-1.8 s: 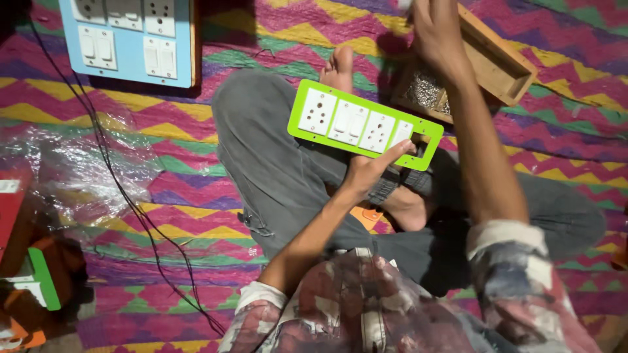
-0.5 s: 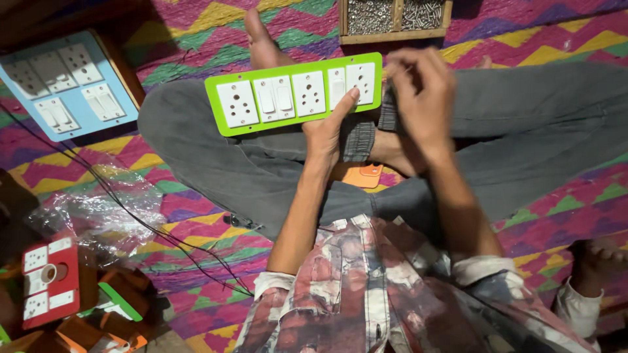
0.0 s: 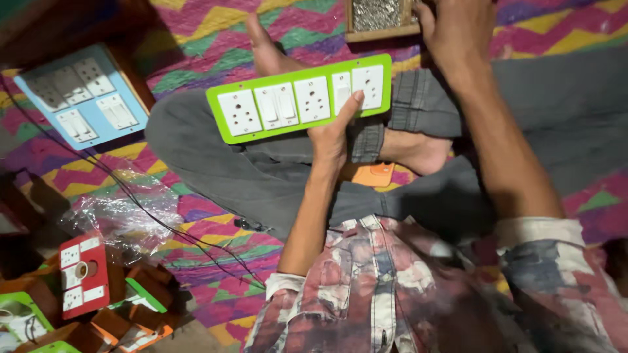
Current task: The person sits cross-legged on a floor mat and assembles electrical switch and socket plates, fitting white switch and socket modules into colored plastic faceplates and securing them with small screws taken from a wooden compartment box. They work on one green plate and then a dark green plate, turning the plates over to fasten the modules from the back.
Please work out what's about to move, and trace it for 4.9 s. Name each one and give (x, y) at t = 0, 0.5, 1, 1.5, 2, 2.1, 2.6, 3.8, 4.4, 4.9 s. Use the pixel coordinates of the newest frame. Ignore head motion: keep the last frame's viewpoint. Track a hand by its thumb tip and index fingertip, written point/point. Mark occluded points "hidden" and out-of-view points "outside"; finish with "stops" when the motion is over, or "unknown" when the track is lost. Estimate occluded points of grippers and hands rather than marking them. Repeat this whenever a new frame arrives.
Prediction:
small metal screw: hidden hidden (423, 17) (400, 25) (402, 37) (402, 37) (388, 65) (361, 85) hidden hidden
left hand: (358, 99)/(345, 84) (358, 95)/(343, 81) (360, 96)/(348, 85) (359, 94)/(349, 86) (359, 96)/(350, 85) (359, 96)/(350, 85) (360, 96)/(352, 84) (357, 97)/(351, 86) (356, 99)/(351, 83) (375, 156)/(375, 126)

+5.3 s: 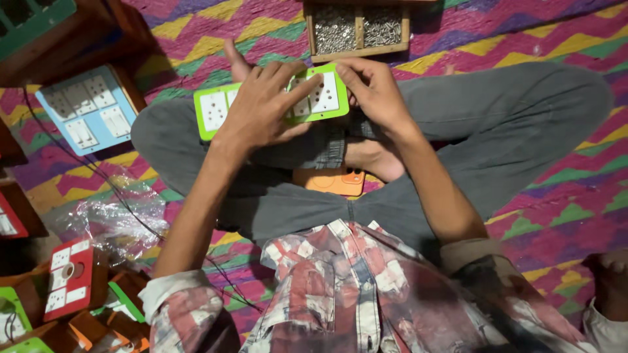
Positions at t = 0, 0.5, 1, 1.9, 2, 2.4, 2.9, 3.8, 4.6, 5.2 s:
lime green switch faceplate: (272, 102) (306, 126) (307, 120) (313, 116) (314, 117) stops
white socket module: (324, 92) (291, 78) (299, 75) (304, 71) (306, 72) (307, 73) (306, 73) (305, 73) (314, 75) (311, 74)
left hand: (311, 123)/(322, 75) (272, 86)/(314, 73) (284, 89)/(320, 80) (288, 84)/(325, 78) (290, 86)/(323, 79) (290, 88)/(322, 85) (287, 87)/(321, 81) (285, 87)/(318, 80) (294, 89)/(328, 84) (292, 90)/(323, 83)
right hand: (344, 64)/(333, 66) (353, 42)/(356, 34) (330, 35)/(332, 28) (334, 70)/(337, 63) (330, 71)/(332, 62) (320, 73)/(319, 64) (317, 72)/(316, 64) (315, 72)/(318, 64) (322, 71)/(328, 64) (321, 73)/(319, 62)

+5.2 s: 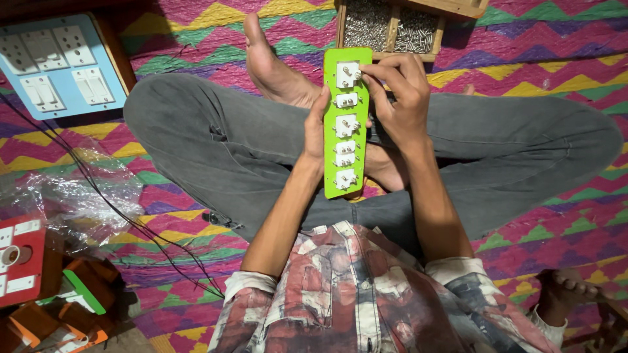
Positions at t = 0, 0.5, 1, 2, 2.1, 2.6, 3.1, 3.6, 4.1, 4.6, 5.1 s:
lime green switch faceplate: (346, 123) (347, 124) (340, 122) (340, 121) (340, 122) (340, 123) (340, 122) (341, 123) (341, 123) (356, 99) (346, 102)
white socket module: (347, 75) (348, 75) (338, 73) (337, 72) (337, 72) (338, 73) (338, 73) (338, 73) (339, 74) (351, 56) (333, 61)
left hand: (324, 88)/(358, 86) (322, 88)/(359, 85) (312, 88)/(354, 85) (310, 87)/(353, 84) (310, 87)/(353, 84) (310, 86)/(352, 83) (312, 86)/(353, 82) (312, 86)/(352, 83) (310, 91)/(345, 74) (338, 64)/(331, 47) (335, 58)/(341, 56)
right hand: (365, 77)/(367, 66) (364, 76)/(370, 68) (352, 85)/(364, 68) (352, 85)/(367, 71) (351, 86)/(362, 68) (350, 83)/(369, 75) (351, 84)/(364, 60) (351, 85)/(359, 70) (355, 81)/(364, 73) (370, 72)/(368, 47) (406, 41)/(409, 24)

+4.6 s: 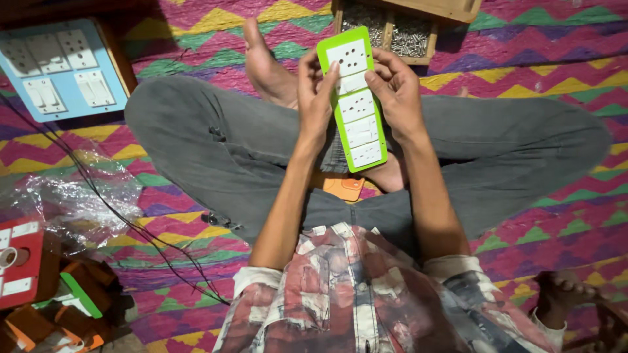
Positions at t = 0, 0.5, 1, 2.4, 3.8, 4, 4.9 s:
white socket module: (347, 58) (330, 63) (336, 64) stops
left hand: (335, 66)/(328, 49) (333, 60)/(338, 58) (339, 61)/(342, 60) (339, 61)/(343, 58) (343, 65)/(347, 60) (343, 65)/(347, 61) (334, 62)/(342, 58)
right hand: (366, 74)/(365, 50) (400, 43)/(404, 27) (400, 40)/(405, 35) (374, 54)/(375, 51) (351, 60)/(360, 39) (351, 60)/(358, 37) (354, 57)/(354, 32)

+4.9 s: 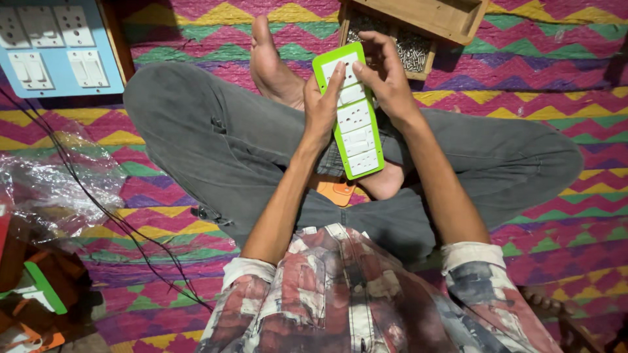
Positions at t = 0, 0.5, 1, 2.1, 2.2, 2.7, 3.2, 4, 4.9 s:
lime green switch faceplate: (350, 112) (350, 113) (346, 120) (340, 133) (340, 132) stops
left hand: (340, 66)/(348, 64) (349, 73)/(335, 59) (341, 69)/(340, 50) (331, 76)/(346, 80) (331, 75)/(346, 79) (332, 77)/(346, 74) (333, 76)/(343, 74) (335, 79)/(349, 76) (339, 78)/(355, 72)
right hand: (360, 64)/(361, 41) (371, 74)/(368, 81) (368, 85)/(367, 89) (365, 50)/(372, 42) (362, 53)/(368, 38) (363, 52)/(366, 45) (379, 46)/(384, 47) (366, 84)/(365, 77) (361, 84)/(366, 74)

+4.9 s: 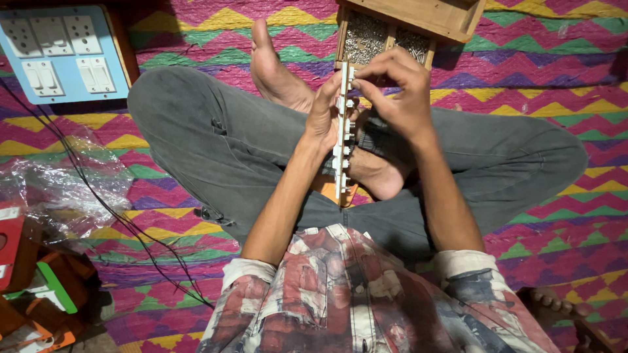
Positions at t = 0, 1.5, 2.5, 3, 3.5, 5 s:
right hand: (357, 83)/(361, 73) (352, 81)/(359, 74) (346, 78)/(350, 69) (355, 65)/(357, 60) (349, 66)/(348, 54) (348, 73)/(347, 54)

